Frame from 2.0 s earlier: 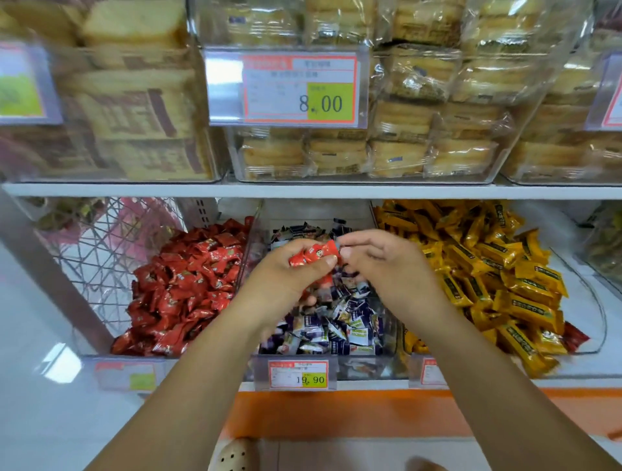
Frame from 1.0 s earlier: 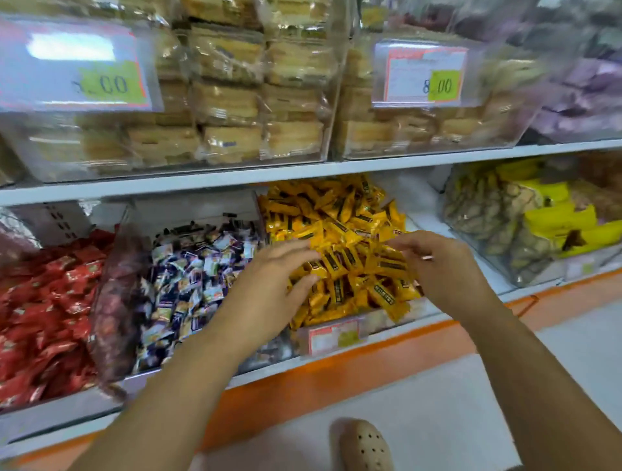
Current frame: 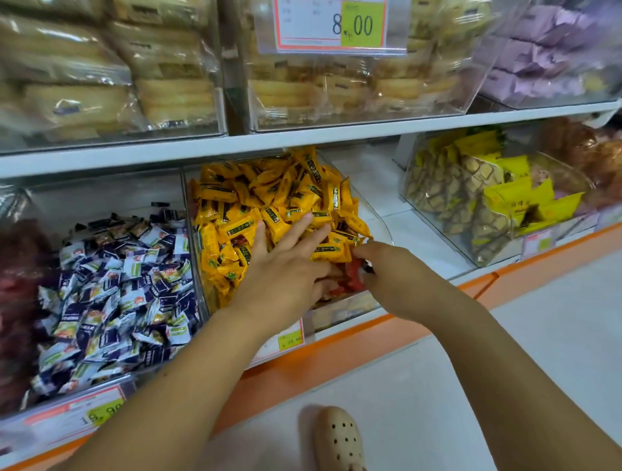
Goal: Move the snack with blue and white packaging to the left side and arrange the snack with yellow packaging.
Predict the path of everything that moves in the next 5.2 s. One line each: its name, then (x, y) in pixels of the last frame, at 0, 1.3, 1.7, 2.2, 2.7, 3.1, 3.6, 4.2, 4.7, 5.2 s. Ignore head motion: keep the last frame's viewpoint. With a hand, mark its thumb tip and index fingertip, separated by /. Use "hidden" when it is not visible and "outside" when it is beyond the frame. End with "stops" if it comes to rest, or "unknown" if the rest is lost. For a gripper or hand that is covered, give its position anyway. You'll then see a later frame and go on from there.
blue and white wrapped candies: (367, 268) (369, 257) (370, 249) (368, 249) (320, 245) (299, 225) (135, 229) hidden hidden hidden
handful of red-wrapped candies: (348, 279) (348, 279) (339, 265) (322, 242) (280, 234) (236, 219) outside hidden hidden hidden
handful of red-wrapped candies: hidden hidden hidden (324, 296) (324, 296) (324, 296) (324, 296) (324, 296) (324, 296) (334, 285)
left hand: (335, 278)/(338, 273) (319, 283)/(318, 291) (346, 295)/(330, 259) (313, 235)/(315, 235) (287, 222)/(296, 219) (252, 217)/(257, 208) (7, 224)/(6, 234) outside (296, 283)/(309, 270) (322, 293)/(337, 280)
right hand: (363, 267)/(349, 265) (353, 261)/(343, 251) (349, 252)/(340, 243) (356, 244)/(340, 229) (309, 232)/(309, 216) (301, 218)/(299, 192) (123, 227)/(108, 208) (210, 220)/(185, 218) (356, 265)/(345, 275) (339, 282)/(338, 274)

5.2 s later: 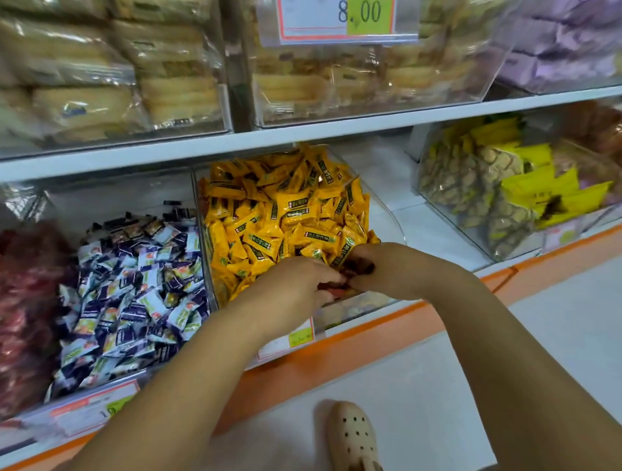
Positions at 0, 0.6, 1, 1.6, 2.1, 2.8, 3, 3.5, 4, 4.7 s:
handful of red-wrapped candies: (345, 282) (314, 255) (316, 248) (96, 259) outside hidden hidden hidden hidden hidden
blue and white wrapped candy: hidden hidden hidden hidden hidden hidden (337, 234) (340, 230) (352, 230) (297, 247)
left hand: (333, 290)/(348, 276) (295, 238)/(305, 244) (295, 238)/(311, 230) (154, 237)/(162, 215) outside (161, 268)/(179, 238) (298, 277)/(310, 248) (338, 275)/(339, 258) (341, 264)/(336, 209) (300, 249)/(309, 235)
right hand: (350, 278)/(349, 270) (352, 260)/(347, 252) (335, 236)/(327, 223) (153, 247)/(124, 227) outside (306, 209)/(279, 195) (392, 216)/(364, 206) (344, 236)/(345, 235) (355, 237)/(345, 212) (371, 267)/(343, 262)

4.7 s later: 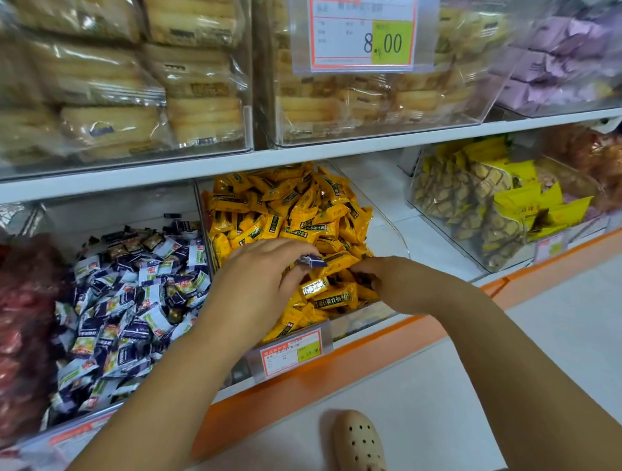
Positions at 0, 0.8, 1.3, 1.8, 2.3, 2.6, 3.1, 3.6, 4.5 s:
blue and white wrapped candy: (311, 261) (297, 256) (280, 243) (281, 258) (283, 255) (285, 255) (270, 251) (261, 255) hidden
blue and white wrapped candy: hidden (376, 265) (367, 249) (309, 253) (305, 248) (304, 248) (293, 241) (285, 246) hidden
red-wrapped candy: hidden hidden (376, 287) (376, 287) (355, 274) (347, 281) (343, 271) (338, 257) (38, 287)
blue and white wrapped candy: hidden hidden hidden hidden hidden hidden hidden (325, 241) (84, 270)
left hand: (309, 262)/(317, 249) (300, 260)/(309, 241) (290, 246)/(297, 245) (316, 257)/(318, 241) (311, 252)/(310, 236) (311, 252)/(309, 236) (300, 245)/(299, 231) (291, 247)/(297, 218) (54, 295)/(65, 279)
right hand: (375, 279)/(346, 274) (372, 291)/(351, 255) (379, 254)/(369, 223) (350, 236)/(342, 224) (346, 299)/(332, 274) (343, 278)/(332, 268) (351, 264)/(341, 261) (343, 236)/(334, 235) (86, 297)/(67, 251)

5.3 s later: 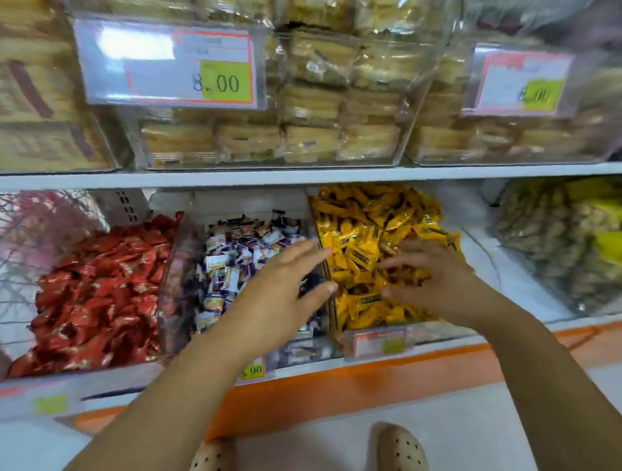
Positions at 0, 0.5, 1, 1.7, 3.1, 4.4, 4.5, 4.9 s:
red-wrapped candy: hidden hidden hidden hidden (451, 300) (451, 300) (446, 300) (454, 281)
left hand: (336, 282)/(336, 240) (402, 297)/(399, 234) (455, 317)/(431, 294) (411, 313)/(418, 268) (383, 275)/(408, 239) (395, 287)/(402, 239) stops
right hand: (376, 291)/(371, 267) (404, 259)/(392, 245) (445, 307)/(440, 253) (417, 284)/(416, 255) (405, 278)/(400, 251) (454, 280)/(439, 280) (442, 298)/(430, 289) (444, 288)/(433, 275)

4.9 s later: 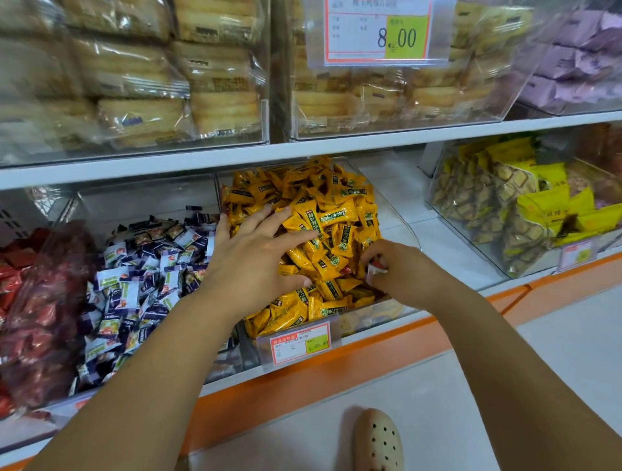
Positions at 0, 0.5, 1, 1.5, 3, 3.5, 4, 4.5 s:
red-wrapped candy: (377, 264) (342, 255) (294, 243) (170, 248) hidden hidden hidden hidden
blue and white wrapped candy: (374, 273) (361, 258) (300, 254) (214, 247) hidden hidden hidden hidden
left hand: (314, 277)/(318, 224) (313, 279)/(318, 226) (311, 256)/(317, 223) (190, 258)/(184, 241) outside (27, 285)/(20, 257) (214, 255)/(212, 208) (368, 309)/(352, 292)
right hand: (371, 272)/(360, 259) (340, 263)/(344, 263) (309, 237)/(301, 256) (201, 234)/(203, 203) (126, 275)/(115, 254) (134, 288)/(117, 266) (375, 243)/(351, 237) (387, 262)/(374, 245)

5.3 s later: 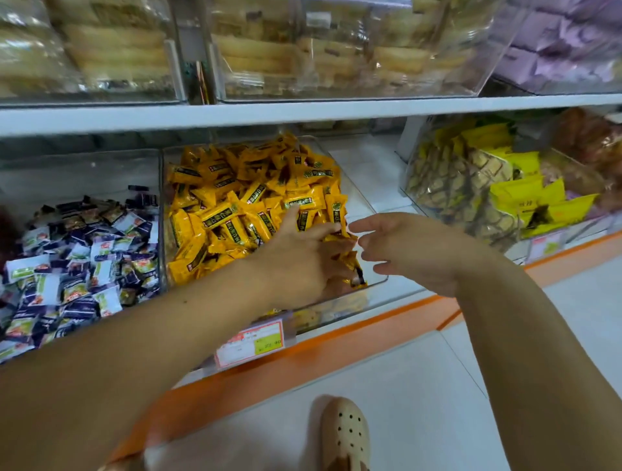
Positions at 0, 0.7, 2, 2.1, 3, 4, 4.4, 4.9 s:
pile of yellow-wrapped snacks: (258, 209) (258, 213) (261, 218) (262, 218) (261, 214) (256, 224) (268, 229) (246, 254)
red-wrapped candy: hidden hidden hidden hidden hidden (314, 195) (316, 173) (249, 185)
left hand: (353, 282)/(348, 282) (309, 279)/(306, 276) (287, 290)/(307, 259) (285, 290)/(307, 257) (280, 294)/(300, 261) (311, 230)/(282, 207) (289, 203)/(271, 166) (245, 187)/(255, 174)
right hand: (358, 245)/(342, 227) (337, 257)/(337, 231) (327, 247)/(321, 243) (331, 252)/(323, 242) (291, 208)/(295, 214) (322, 200)/(320, 193) (325, 177)/(321, 168) (271, 192)/(262, 175)

